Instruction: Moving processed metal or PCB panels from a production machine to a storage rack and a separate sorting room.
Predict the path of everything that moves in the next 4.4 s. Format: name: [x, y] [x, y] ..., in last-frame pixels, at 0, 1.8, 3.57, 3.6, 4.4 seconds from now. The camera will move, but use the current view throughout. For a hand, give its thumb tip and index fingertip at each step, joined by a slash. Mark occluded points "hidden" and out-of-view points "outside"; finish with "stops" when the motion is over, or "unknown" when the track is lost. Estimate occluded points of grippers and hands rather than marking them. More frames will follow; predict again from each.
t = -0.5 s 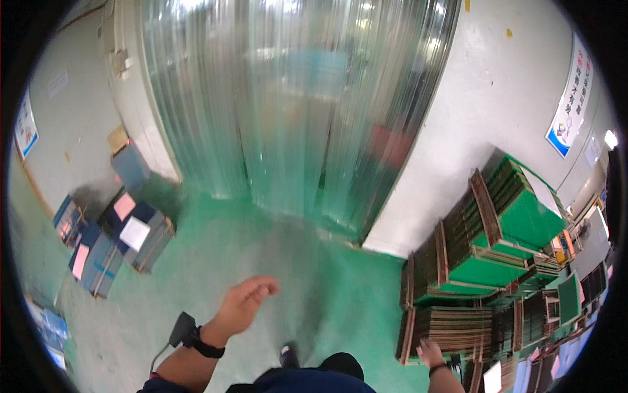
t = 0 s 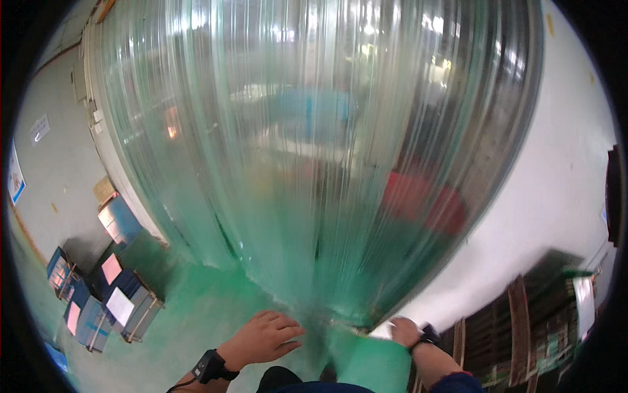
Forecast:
metal rack of dark blue PCB panels: hidden [346, 98] [306, 131] [307, 133] [297, 159]
left hand: [297, 344]/[300, 333] [386, 115]/[385, 114] [309, 114]/[308, 118] [309, 115]/[309, 118] [303, 118]/[303, 119]
right hand: [391, 327]/[391, 323] [455, 208]/[455, 212] [326, 110]/[322, 110] [324, 110]/[319, 110] [306, 107]/[306, 107]

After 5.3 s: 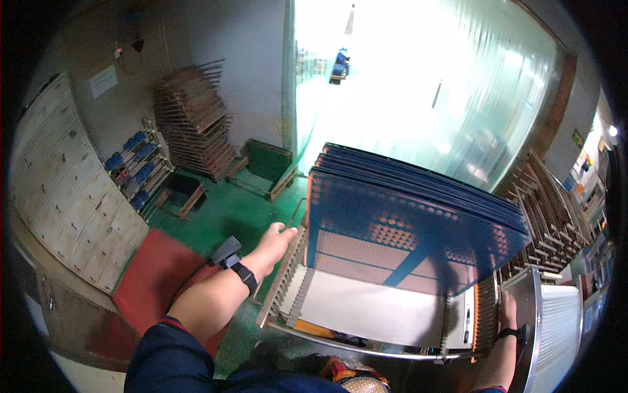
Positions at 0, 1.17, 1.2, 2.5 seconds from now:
metal rack of dark blue PCB panels: [402, 241] [328, 210] [323, 217] [329, 258]
left hand: [294, 231]/[288, 231] [216, 197]/[224, 205] [215, 199]/[224, 206] [260, 231]/[253, 234]
right hand: [506, 294]/[505, 295] [437, 218]/[428, 220] [436, 219]/[426, 221] [386, 303]/[384, 304]

